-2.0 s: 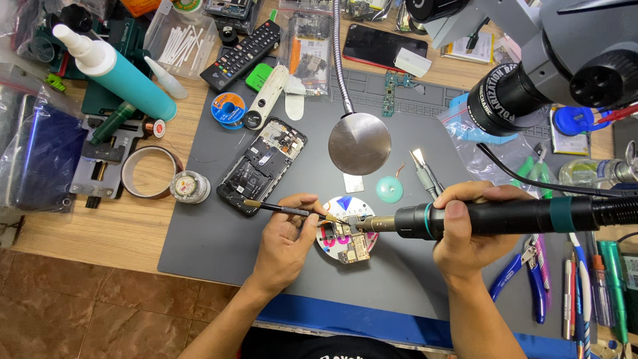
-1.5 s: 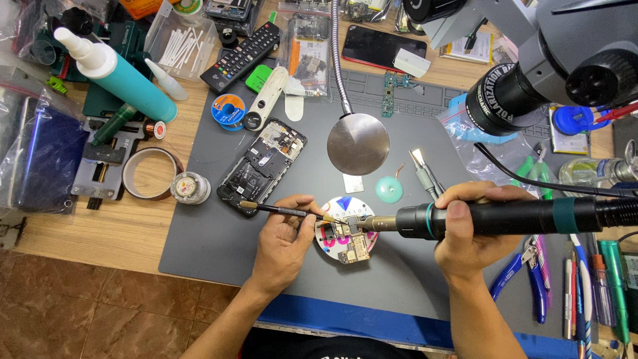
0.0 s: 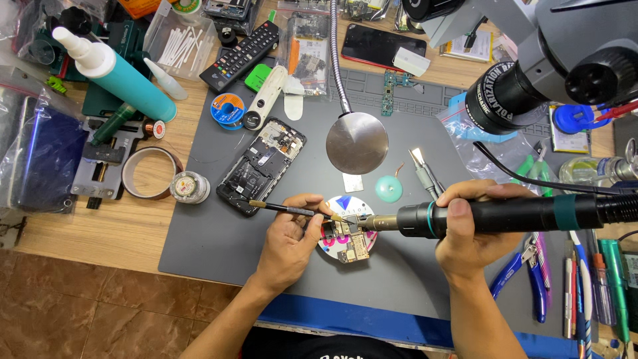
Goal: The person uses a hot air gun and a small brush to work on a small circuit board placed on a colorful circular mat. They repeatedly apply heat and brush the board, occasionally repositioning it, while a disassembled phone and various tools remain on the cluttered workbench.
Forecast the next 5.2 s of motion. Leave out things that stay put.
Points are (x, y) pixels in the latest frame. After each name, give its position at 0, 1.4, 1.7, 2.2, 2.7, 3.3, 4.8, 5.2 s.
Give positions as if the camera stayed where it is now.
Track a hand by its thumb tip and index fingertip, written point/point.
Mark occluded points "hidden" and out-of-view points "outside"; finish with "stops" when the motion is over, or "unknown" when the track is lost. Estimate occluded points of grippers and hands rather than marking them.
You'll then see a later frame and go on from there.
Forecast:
black and teal hot air gun: (493, 215) (492, 216) (500, 216) (499, 218) (496, 217) (493, 215) (538, 229) (575, 260)
thin black brush tool with brass ends: (296, 210) (288, 211) (289, 212) (295, 210) (296, 211) (296, 210) (293, 271) (314, 233)
left hand: (320, 218)/(320, 198) (312, 219)/(313, 199) (314, 219)/(311, 199) (319, 218)/(319, 200) (321, 219)/(320, 199) (320, 218)/(320, 197) (305, 254)/(316, 249) (300, 235)/(334, 206)
right hand: (459, 201)/(492, 190) (457, 202)/(488, 189) (465, 201)/(498, 190) (466, 202)/(499, 190) (460, 202)/(495, 188) (458, 201)/(492, 189) (530, 210)/(561, 199) (574, 239)/(612, 233)

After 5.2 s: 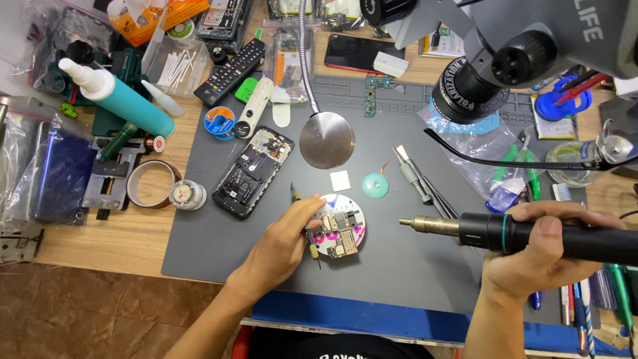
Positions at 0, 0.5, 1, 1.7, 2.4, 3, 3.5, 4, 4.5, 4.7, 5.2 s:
black and teal hot air gun: (550, 239) (569, 252) (570, 250) (540, 225) (501, 209) (500, 208) (499, 207) (499, 208) (498, 207) (497, 207) (494, 210)
thin black brush tool with brass ends: (306, 227) (303, 245) (337, 251) (244, 238) (301, 208) (306, 209) stops
colorful round holder with circuit board: (335, 226) (340, 239) (358, 238) stops
left hand: (293, 230)/(324, 201) (334, 279)/(311, 244) (380, 265)/(345, 249) (233, 228)/(249, 234) (311, 214)/(301, 207) (318, 214)/(310, 206) (317, 213)/(306, 203) (318, 213)/(308, 204) (320, 214)/(310, 203) (321, 213)/(312, 202) (322, 212)/(314, 196)
right hand: (548, 219)/(584, 211) (569, 230)/(609, 228) (566, 227)/(605, 223) (514, 205)/(550, 197) (473, 194)/(501, 185) (472, 193)/(502, 183) (471, 194)/(500, 183) (471, 193)/(500, 182) (468, 193)/(498, 183) (469, 193)/(499, 182) (460, 196)/(494, 184)

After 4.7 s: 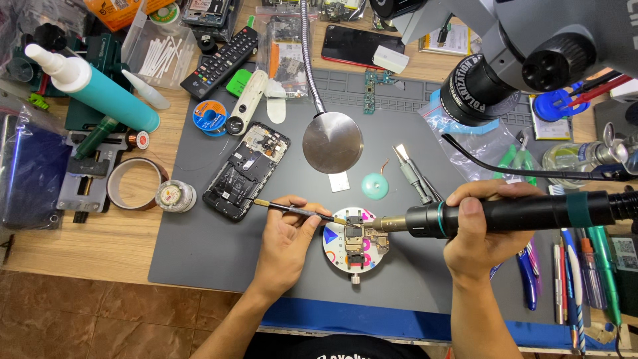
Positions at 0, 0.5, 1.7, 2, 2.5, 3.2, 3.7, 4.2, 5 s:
black and teal hot air gun: (501, 214) (498, 218) (493, 215) (487, 211) (496, 214) (493, 213) stops
right hand: (472, 199)/(503, 188) (463, 203)/(498, 190) (455, 200)/(495, 190) (450, 198)/(484, 185) (463, 200)/(496, 185) (459, 199)/(492, 186) stops

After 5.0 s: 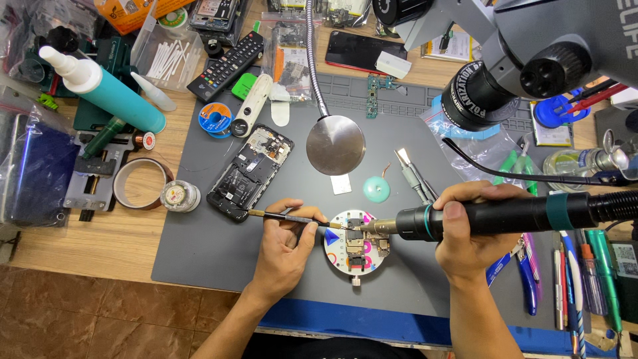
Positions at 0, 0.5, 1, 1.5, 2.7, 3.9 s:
right hand: (454, 203)/(488, 191) (455, 203)/(490, 190) (466, 201)/(500, 187) stops

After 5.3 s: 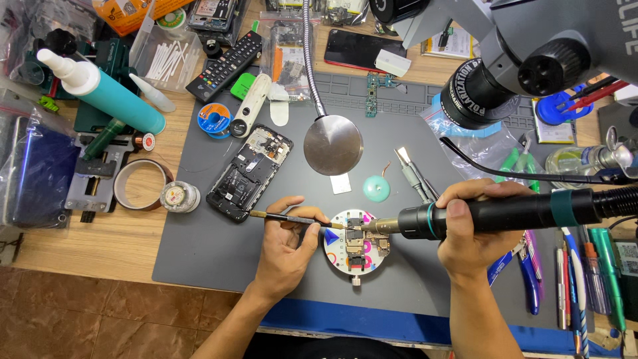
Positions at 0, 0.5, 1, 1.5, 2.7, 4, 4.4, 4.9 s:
thin black brush tool with brass ends: (296, 219) (292, 220) (310, 294) (320, 293) (328, 292) (350, 299) stops
left hand: (314, 227)/(302, 201) (310, 228)/(296, 200) (325, 281)/(329, 276) (328, 276)/(338, 273) (339, 280)/(344, 273) (356, 280)/(361, 277) (348, 280)/(357, 276) (354, 280)/(360, 278)
right hand: (457, 200)/(490, 187) (457, 200)/(489, 188) (460, 209)/(494, 200) (456, 211)/(493, 199) (453, 210)/(489, 201) stops

